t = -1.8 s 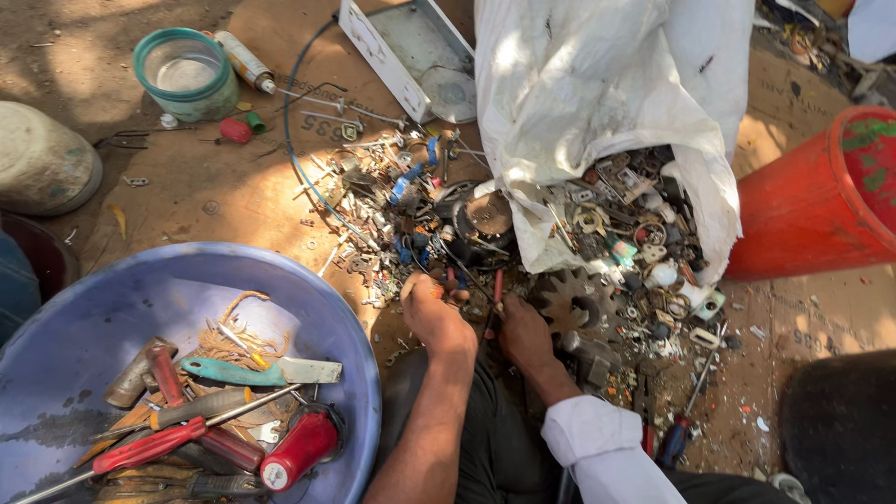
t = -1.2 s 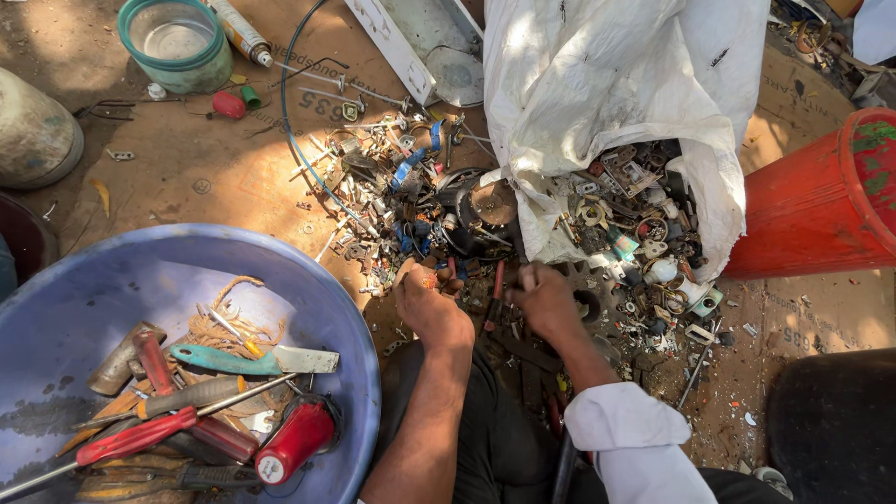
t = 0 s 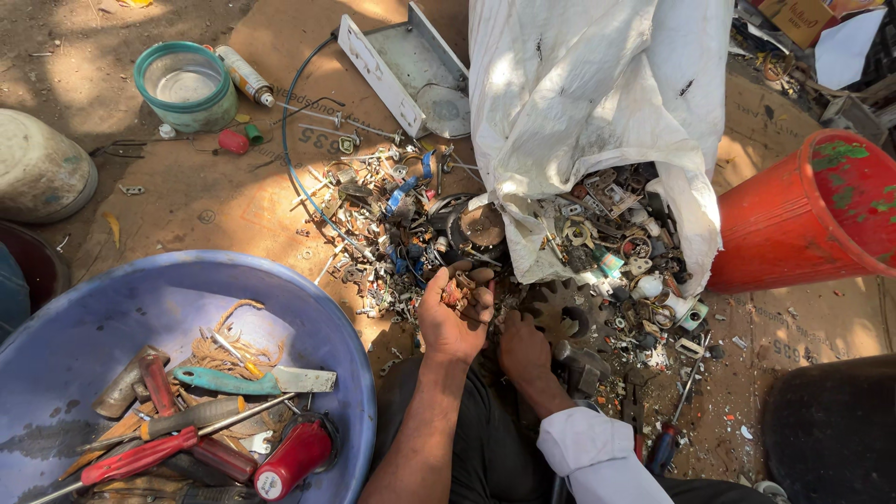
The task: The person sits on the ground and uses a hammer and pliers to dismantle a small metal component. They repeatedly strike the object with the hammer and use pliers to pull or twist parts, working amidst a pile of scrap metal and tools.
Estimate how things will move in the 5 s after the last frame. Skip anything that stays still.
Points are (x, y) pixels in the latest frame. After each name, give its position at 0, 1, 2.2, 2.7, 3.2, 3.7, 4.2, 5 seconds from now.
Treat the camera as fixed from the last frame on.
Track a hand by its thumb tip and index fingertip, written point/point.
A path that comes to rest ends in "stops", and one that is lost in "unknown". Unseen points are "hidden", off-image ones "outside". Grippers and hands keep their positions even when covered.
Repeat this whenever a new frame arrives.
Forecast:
small rusty metal component: (459, 294) (528, 355) (535, 346) (521, 345) (533, 361) (546, 380) stops
flat metal file: hidden (561, 409) (544, 407) (560, 405) (570, 408) (589, 420) (586, 418) (583, 398)
left hand: (439, 270)/(463, 264) (515, 312)/(542, 336) (530, 329)/(541, 336) (495, 305)/(536, 328) (509, 309)/(552, 347) (558, 333)/(561, 382) (550, 330)/(560, 376) (547, 326)/(566, 373)
right hand: (505, 328)/(512, 325) (569, 452)/(566, 427) (537, 427)/(526, 419) (571, 441)/(567, 420) (580, 449)/(588, 417) (607, 462)/(609, 430) (603, 456)/(604, 425) (605, 436)/(599, 413)

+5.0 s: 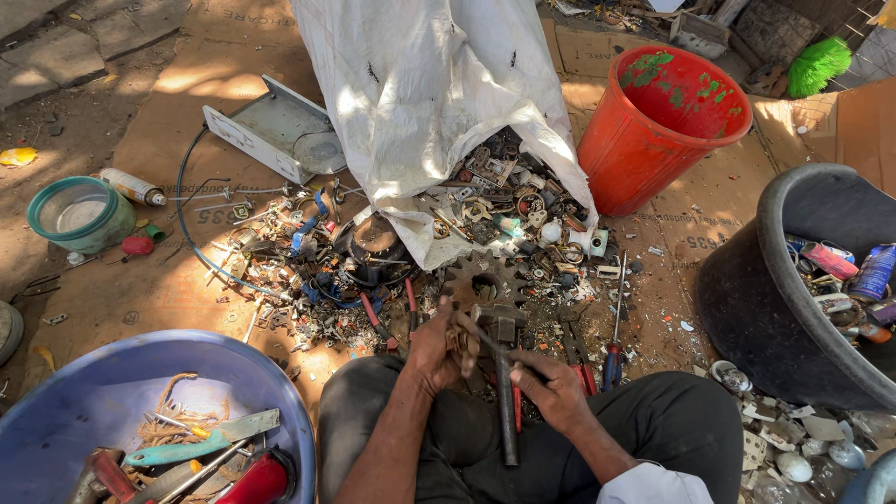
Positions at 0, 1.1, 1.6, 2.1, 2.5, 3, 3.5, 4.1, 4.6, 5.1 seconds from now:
small rusty metal component: (459, 340) (452, 332) (464, 332) (472, 331) (450, 311) (430, 316) (429, 314) (429, 316) (422, 313) (440, 316)
flat metal file: (493, 346) (503, 295) (494, 327) (495, 315) (492, 324) (464, 347) (460, 349) (454, 353) (448, 343) (470, 347)
left hand: (441, 296)/(470, 330) (423, 294)/(465, 310) (444, 299)/(469, 300) (459, 302)/(482, 302) (433, 297)/(446, 294) (416, 294)/(431, 293) (410, 298)/(431, 297) (413, 302)/(426, 302) (394, 297)/(418, 294) (428, 303)/(446, 293)
right hand: (519, 370)/(513, 354) (494, 307)/(496, 295) (473, 339)/(478, 328) (485, 332)/(481, 321) (476, 340)/(481, 330) (471, 374)/(480, 350) (467, 376)/(471, 354) (460, 372)/(468, 359) (454, 367)/(454, 350) (482, 373)/(478, 363)

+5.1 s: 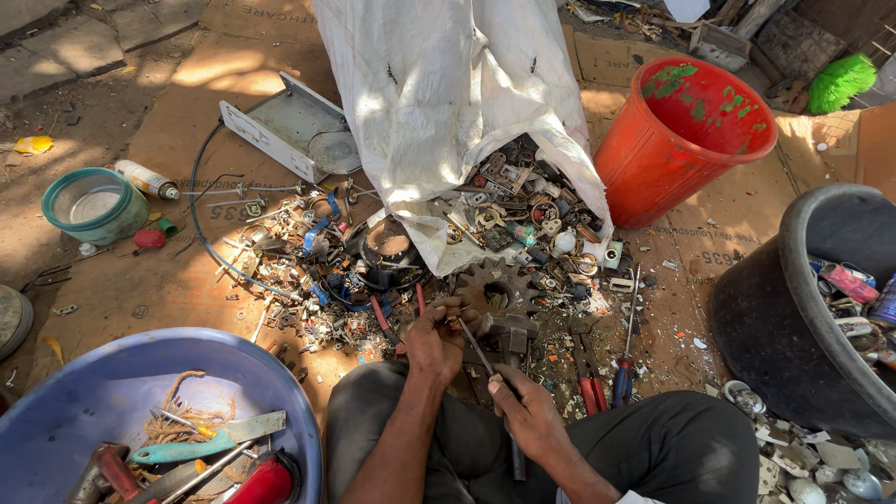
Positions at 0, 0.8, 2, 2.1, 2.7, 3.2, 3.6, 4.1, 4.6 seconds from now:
small rusty metal component: (451, 322) (448, 324) (425, 314) (428, 315) (462, 320) (462, 309) (463, 299) stops
flat metal file: (480, 356) (466, 361) (475, 361) (476, 361) (540, 339) hidden hidden hidden hidden
steel hammer: (514, 357) (514, 357) (514, 357) (514, 357) (514, 357) (514, 357) (511, 353) (490, 297) (497, 301)
left hand: (439, 308)/(458, 299) (435, 304)/(456, 312) (408, 293)/(432, 289) (412, 297)/(434, 299) (464, 311)/(463, 300) (471, 317)/(463, 291) (464, 308)/(459, 284) (458, 317)/(459, 285) (465, 311)/(458, 289)
right hand: (492, 383)/(488, 372) (478, 381)/(466, 379) (478, 409)/(477, 390) (474, 402)/(470, 379) (538, 371)/(550, 342) (531, 375)/(550, 358) (503, 363)/(497, 371) (492, 339)/(507, 320) (496, 329)/(509, 317)

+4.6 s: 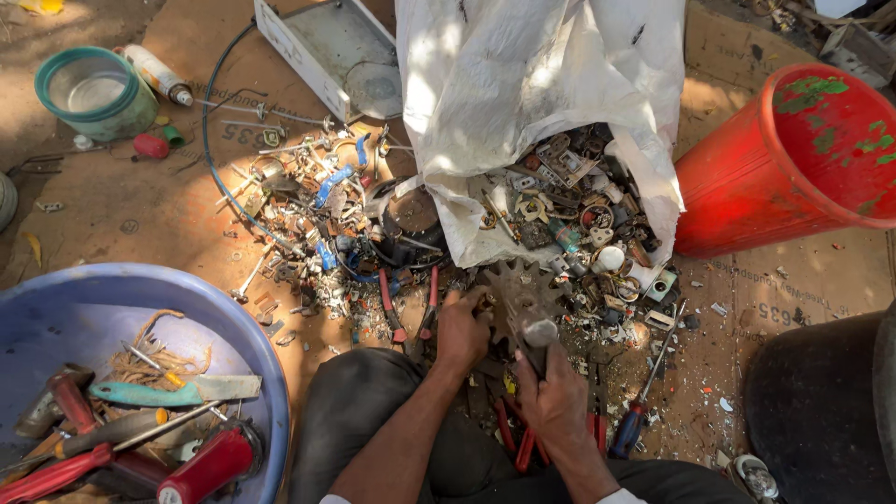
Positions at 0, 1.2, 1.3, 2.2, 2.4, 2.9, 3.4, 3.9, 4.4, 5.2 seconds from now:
small rusty metal component: (483, 304) (482, 313) (482, 312) (489, 325) (488, 364) (488, 436) (476, 462) (473, 420) (445, 371) (452, 353)
flat metal file: hidden hidden hidden (565, 404) (565, 404) (565, 404) hidden hidden hidden (478, 427)
steel hammer: (536, 353) (520, 334) (531, 334) (498, 418) (494, 410) (487, 367) stops
large rusty gear: (519, 300) (519, 300) (519, 300) (529, 317) (522, 321) stops
thin red-handled screwdriver: (501, 414) (501, 414) (501, 414) (501, 414) (501, 414) (501, 414) outside outside (613, 503) (613, 503)
left hand: (485, 317)/(484, 290) (483, 318)/(483, 291) (486, 316)/(483, 290) (482, 315)/(499, 297) (479, 343)/(509, 333) (472, 402)/(483, 429) (455, 437)/(476, 460) (460, 375)/(471, 390) (430, 341)/(455, 353) (445, 327)/(462, 347)
right hand: (518, 355)/(536, 343) (512, 348)/(528, 336) (516, 350)/(529, 333) (491, 437)/(495, 432) (488, 451)/(506, 424) (518, 397)/(540, 393) outside/(592, 471) (607, 432)/(612, 426) (526, 387)/(539, 381) (485, 463)/(487, 432)

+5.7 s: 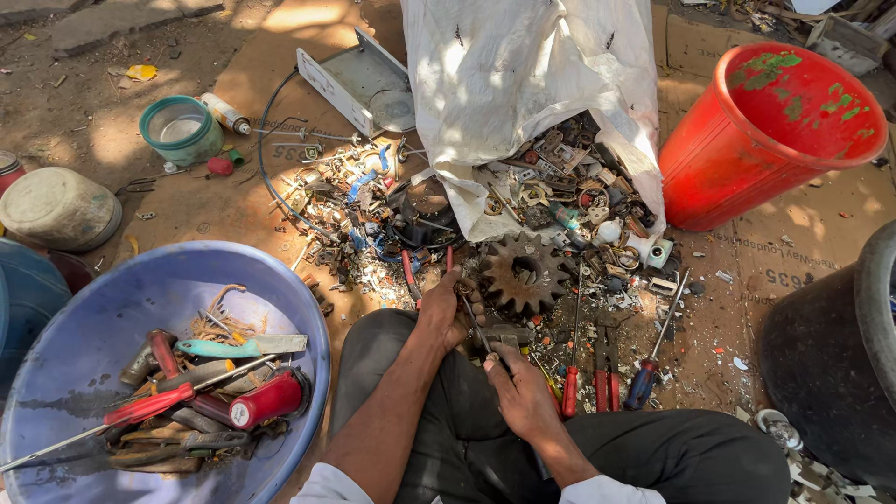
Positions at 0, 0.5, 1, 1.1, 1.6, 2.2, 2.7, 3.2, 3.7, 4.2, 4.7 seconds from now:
small rusty metal component: (465, 294) (466, 295) (479, 308) (480, 303) (470, 297) (464, 306) (463, 294) (519, 330) (506, 332) (479, 313) (477, 308)
flat metal file: (480, 335) (481, 335) (492, 363) (492, 357) (482, 336) (471, 350) (478, 337) (538, 321) (522, 331) (510, 343) (504, 347)
left hand: (456, 269)/(469, 285) (456, 267)/(470, 284) (481, 275)/(484, 293) (480, 278)/(488, 293) (461, 268)/(472, 284) (447, 275)/(457, 288) (449, 265)/(463, 284) (520, 312)/(531, 310) (498, 306)/(514, 319) (468, 287)/(484, 300) (468, 284)/(481, 297)
right hand: (488, 363)/(489, 348) (489, 362)/(485, 351) (495, 355)/(484, 351) (497, 354)/(486, 350) (488, 361)/(489, 344) (471, 366)/(480, 343) (488, 368)/(488, 350) (520, 355)/(540, 332) (514, 350)/(529, 327) (519, 372)/(523, 352) (513, 376)/(519, 357)

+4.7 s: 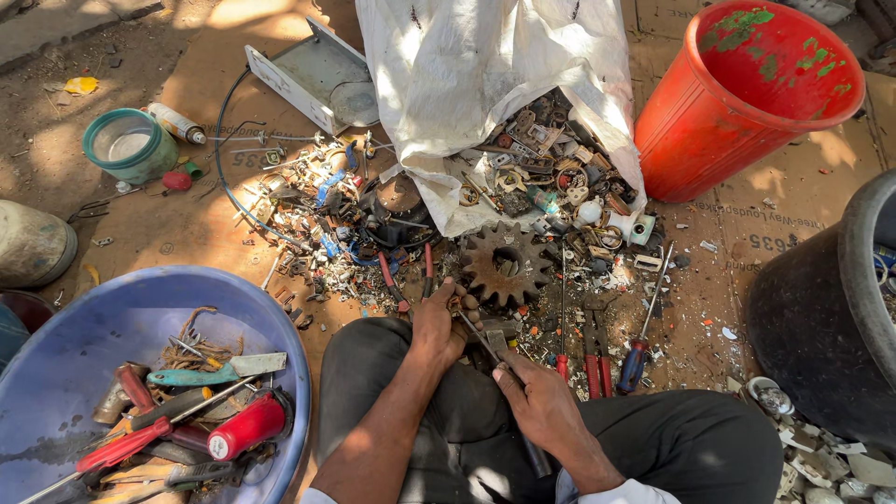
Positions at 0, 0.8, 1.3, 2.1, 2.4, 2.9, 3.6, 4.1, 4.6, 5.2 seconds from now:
small rusty metal component: (458, 304) (461, 294) (490, 331) (453, 309) (456, 306) (460, 305) (448, 306) (453, 308) stops
flat metal file: (486, 344) (533, 348) (497, 324) (489, 342) (494, 346) (482, 356) (486, 340) (483, 343) (474, 357) (470, 361)
left hand: (447, 280)/(460, 292) (450, 279)/(465, 277) (484, 293)/(508, 308) (412, 269)/(448, 292) (428, 268)/(456, 295) (437, 269)/(456, 300) (399, 269)/(451, 286) (414, 271)/(461, 299) (427, 283)/(461, 301) (437, 283)/(464, 291)
right hand: (497, 373)/(503, 351) (513, 361)/(526, 339) (500, 346)/(509, 317) (501, 371)/(502, 351) (505, 373)/(502, 349) (485, 376)/(491, 356) (496, 371)/(496, 346) (493, 367)/(491, 348) (477, 365)/(482, 344) (466, 369)/(461, 354)

